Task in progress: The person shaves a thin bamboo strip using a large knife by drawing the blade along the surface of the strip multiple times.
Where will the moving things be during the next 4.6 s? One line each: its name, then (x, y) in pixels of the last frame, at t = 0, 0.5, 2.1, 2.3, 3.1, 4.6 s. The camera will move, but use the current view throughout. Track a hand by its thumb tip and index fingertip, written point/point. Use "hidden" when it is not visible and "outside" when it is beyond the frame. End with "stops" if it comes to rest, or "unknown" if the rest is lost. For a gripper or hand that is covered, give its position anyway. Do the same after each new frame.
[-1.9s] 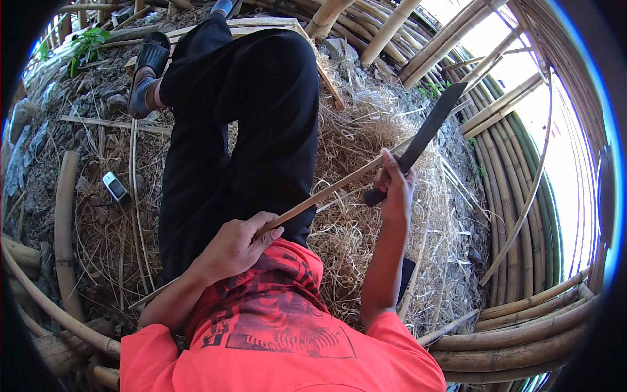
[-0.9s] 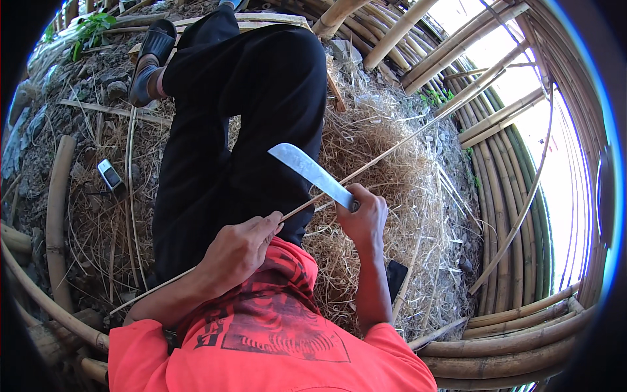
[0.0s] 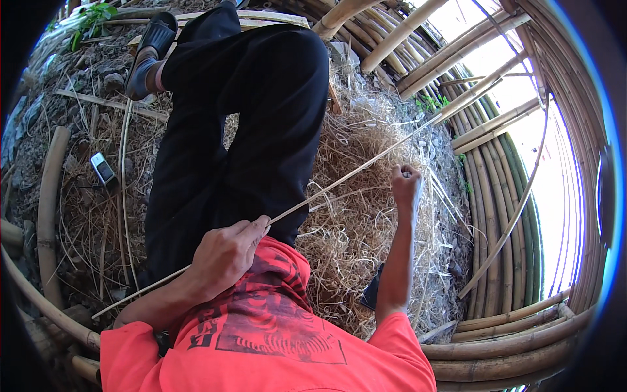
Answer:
large knife with dark handle: (407, 171) (436, 178) (359, 154) (401, 137) (469, 181) (457, 172)
long thin bamboo strip: (306, 202) (283, 209) (316, 181) (318, 181) (288, 217) (299, 213)
left hand: (262, 232)/(264, 217) (269, 221)/(269, 205) (269, 219)/(270, 205) (262, 222)/(263, 207) (257, 234)/(260, 223) (262, 230)/(265, 223)
right hand: (394, 166)/(391, 173) (426, 169)/(418, 173) (378, 169)/(383, 164) (409, 158)/(410, 159) (475, 185)/(473, 192) (453, 170)/(452, 176)

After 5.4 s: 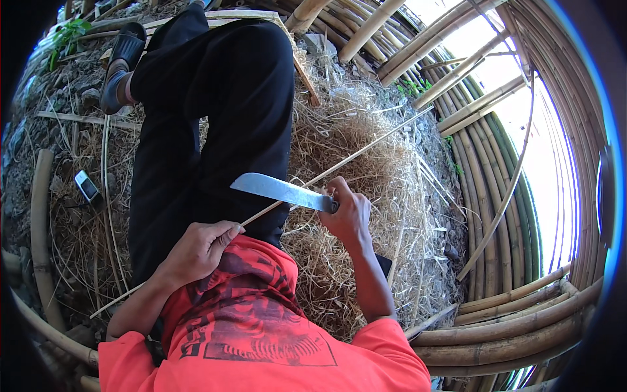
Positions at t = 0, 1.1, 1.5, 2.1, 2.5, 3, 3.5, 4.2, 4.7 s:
large knife with dark handle: (289, 193) (295, 195) (381, 145) (322, 178) (351, 166) (436, 175) (375, 161) (294, 198) (365, 157)
long thin bamboo strip: (268, 209) (265, 219) (257, 228) (262, 223) (259, 226) (261, 227) (260, 222) (262, 218) (257, 222)
right hand: (323, 192)/(331, 185) (321, 203)/(331, 197) (382, 172)/(386, 172) (350, 190)/(359, 183) (370, 180)/(374, 177) (426, 157)/(424, 163) (384, 172)/(387, 168) (323, 207)/(337, 197) (375, 176)/(381, 175)

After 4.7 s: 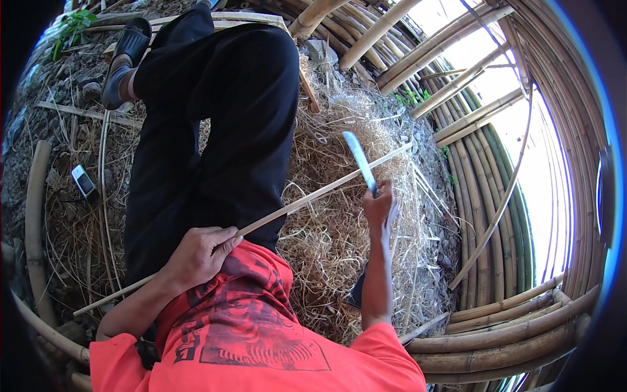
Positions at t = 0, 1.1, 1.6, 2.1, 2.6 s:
large knife with dark handle: (362, 165) (397, 167) (322, 180) (347, 166) (358, 170)
long thin bamboo strip: (255, 226) (255, 224) (254, 226) (248, 229) (240, 234)
right hand: (372, 184)/(378, 183) (377, 182)/(386, 180) (342, 202)/(354, 193) (357, 198)/(365, 193) (366, 195)/(374, 193)

